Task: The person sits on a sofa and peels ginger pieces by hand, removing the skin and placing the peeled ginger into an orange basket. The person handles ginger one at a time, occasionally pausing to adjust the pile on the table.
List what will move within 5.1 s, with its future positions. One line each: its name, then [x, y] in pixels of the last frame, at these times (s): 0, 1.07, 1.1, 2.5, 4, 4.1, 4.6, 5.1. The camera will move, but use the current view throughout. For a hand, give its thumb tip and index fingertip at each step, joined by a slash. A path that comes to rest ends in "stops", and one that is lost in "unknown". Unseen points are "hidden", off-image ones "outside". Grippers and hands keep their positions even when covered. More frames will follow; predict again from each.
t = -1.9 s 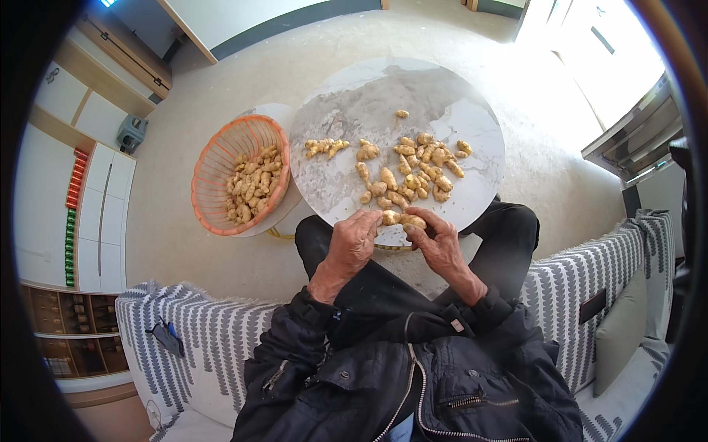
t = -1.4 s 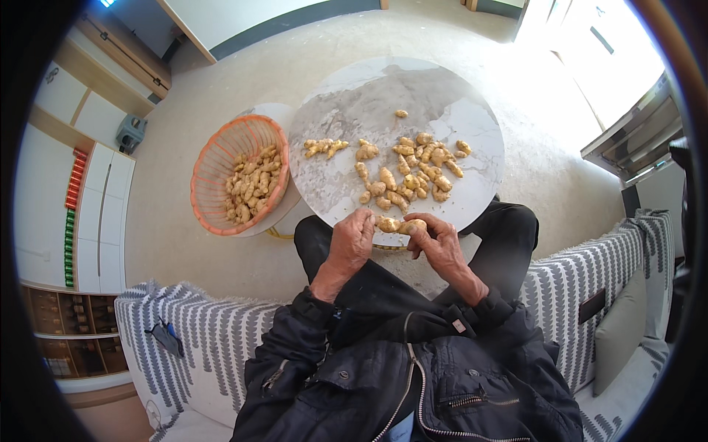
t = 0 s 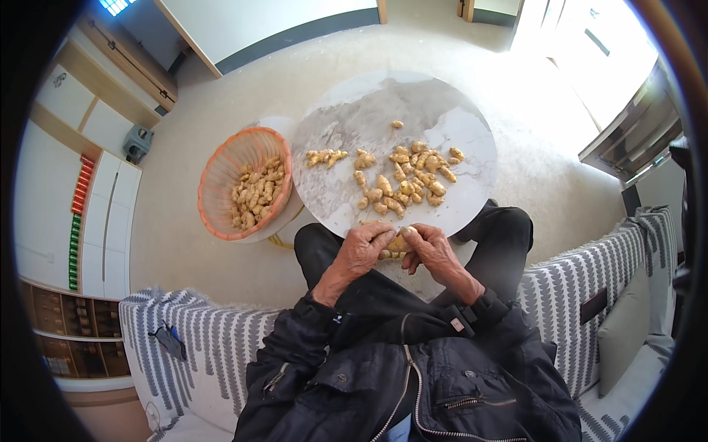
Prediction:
knobby ginger piece: [398, 241] [410, 209] [411, 209] [391, 220] stops
left hand: [390, 231]/[391, 226] [377, 223]/[376, 212] [379, 223]/[377, 212] [385, 214]/[387, 204] [387, 227]/[386, 207] [385, 226]/[385, 207] [381, 225]/[387, 208] [381, 229]/[383, 207]
right hand: [405, 230]/[398, 240] [409, 209]/[414, 205] [409, 209]/[414, 205] [404, 221]/[397, 227] [402, 218]/[396, 218] stops

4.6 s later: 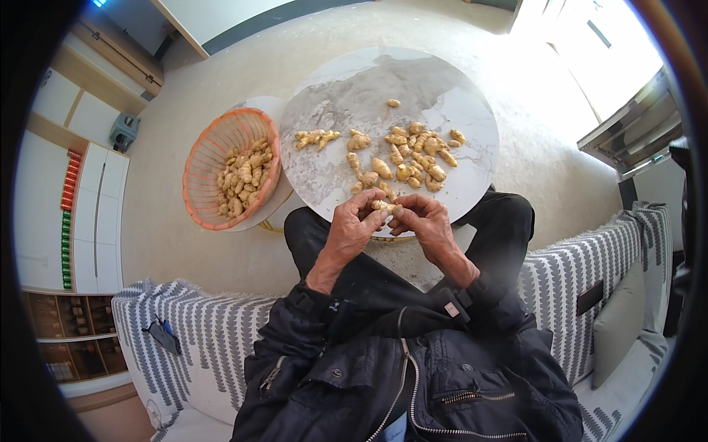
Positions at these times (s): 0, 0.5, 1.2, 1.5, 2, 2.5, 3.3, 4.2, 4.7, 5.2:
knobby ginger piece: [384, 207] [385, 208] [383, 212] [383, 215] [385, 218] [387, 222] [388, 230] [387, 221] stops
left hand: [377, 212]/[383, 194] [377, 217]/[379, 193] [373, 212]/[377, 205] [373, 211]/[376, 209] [379, 215]/[382, 215] [380, 219]/[382, 217] [383, 222]/[384, 210] [372, 215]/[377, 213] [374, 219]/[378, 216] [377, 222]/[380, 221]
right hand: [397, 209]/[394, 205] [398, 207]/[394, 206] [397, 212]/[394, 206] [395, 216]/[393, 207] [393, 220]/[391, 210] [391, 221]/[389, 211] [389, 219]/[386, 210] [391, 229]/[389, 214] stops

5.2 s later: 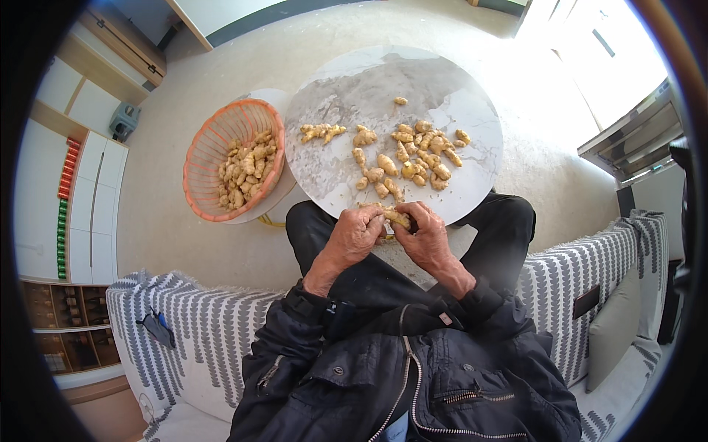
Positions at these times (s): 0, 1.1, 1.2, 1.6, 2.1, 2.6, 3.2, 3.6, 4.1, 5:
right hand: [397, 223]/[399, 209] [394, 226]/[392, 217] [394, 227]/[392, 217] [393, 226]/[392, 215] [400, 217]/[390, 219] [396, 218]/[389, 221] [401, 213]/[391, 220] [398, 215]/[394, 219] stops

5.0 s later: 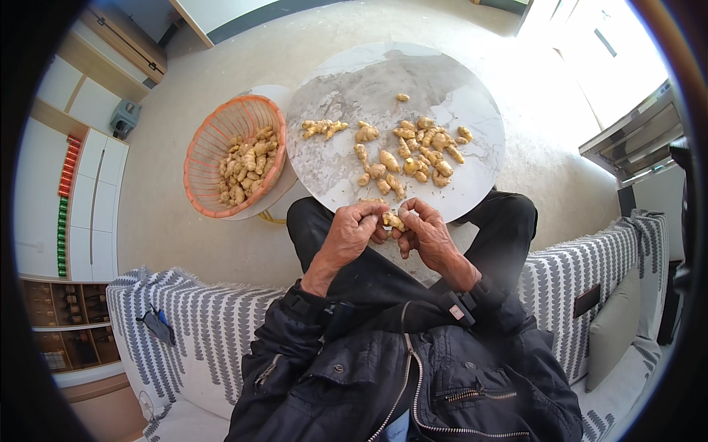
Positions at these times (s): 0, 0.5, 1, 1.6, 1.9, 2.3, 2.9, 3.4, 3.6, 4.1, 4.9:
knobby ginger piece: [393, 221] [389, 219] [383, 213] [326, 181] [250, 158] stops
small round ginger piece: [364, 179] [364, 179] [364, 179] [364, 179] [364, 179] [364, 178] [261, 161] hidden hidden hidden hidden
elongated tapered ginger piece: [395, 186] [395, 186] [395, 186] [395, 186] [395, 186] [395, 186] [395, 186] [404, 184] [398, 189] [390, 201] [389, 206]
left hand: [379, 219]/[387, 210] [386, 220]/[388, 209] [375, 214]/[377, 206] [314, 188]/[314, 181] [275, 174]/[271, 166] [364, 183]/[361, 172] [264, 171]/[268, 166] [379, 192]/[378, 180] [386, 191]/[385, 175] [383, 195]/[385, 188] [377, 195]/[384, 190]
right hand: [403, 209]/[400, 213] [403, 209]/[399, 214] [395, 212]/[395, 211] [402, 216]/[398, 209] [412, 205]/[412, 207] [413, 200]/[417, 203] [398, 201]/[409, 194] [407, 196]/[405, 200] [404, 202]/[398, 206] [395, 209]/[392, 218] [398, 207]/[389, 224]

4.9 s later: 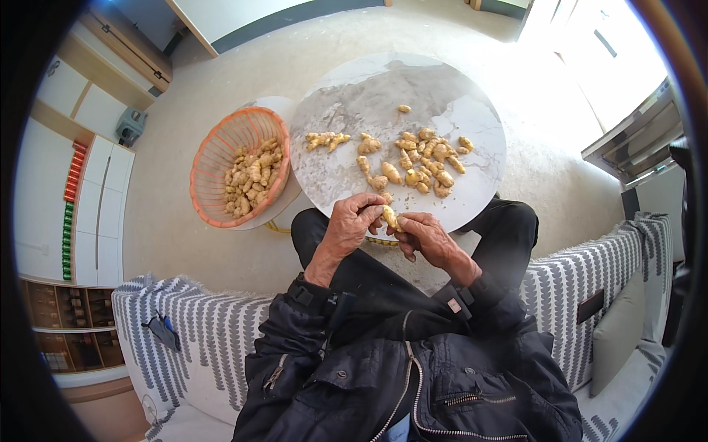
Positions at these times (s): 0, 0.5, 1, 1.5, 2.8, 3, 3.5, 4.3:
left hand: [379, 206]/[386, 202] [375, 203]/[378, 209] [377, 209]/[381, 208] [381, 215]/[385, 204] [380, 209]/[384, 205] [378, 211]/[383, 205] [375, 210]/[381, 207] [383, 224]/[386, 209]
right hand: [400, 218]/[391, 234] [398, 219]/[393, 233] [400, 218]/[390, 233] [404, 214]/[392, 236] [398, 217]/[390, 219] [394, 219]/[388, 218] [395, 219]/[388, 220] [396, 222]/[386, 229]

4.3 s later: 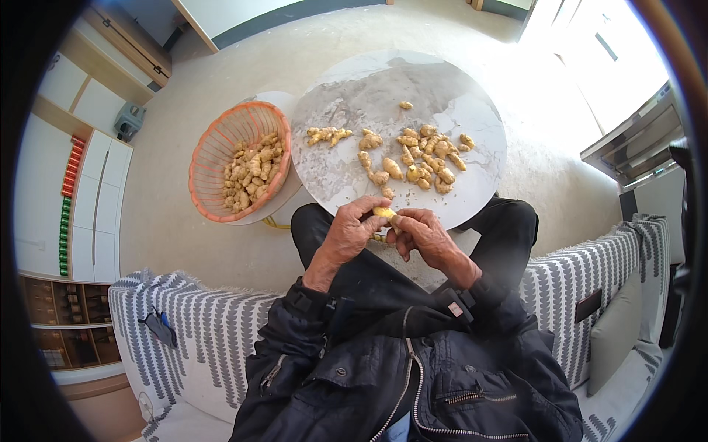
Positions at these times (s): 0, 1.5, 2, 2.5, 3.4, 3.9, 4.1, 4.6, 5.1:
slender ginger piece: hidden hidden hidden hidden [380, 210] [368, 201] [381, 207] [389, 214] [391, 219]
left hand: [385, 219]/[387, 204] [378, 217]/[377, 204] [378, 220]/[379, 207] [365, 217]/[365, 203] [373, 215]/[375, 206] [366, 206]/[368, 200] [376, 211]/[381, 206] [385, 219]/[389, 215] [386, 221]/[391, 216]
right hand: [397, 218]/[387, 224] [397, 217]/[396, 220] [398, 216]/[396, 217] [399, 220]/[399, 223] [411, 219]/[408, 205] [393, 239]/[388, 231] [393, 217]/[392, 210] [400, 212]/[397, 212] [405, 209]/[403, 214]

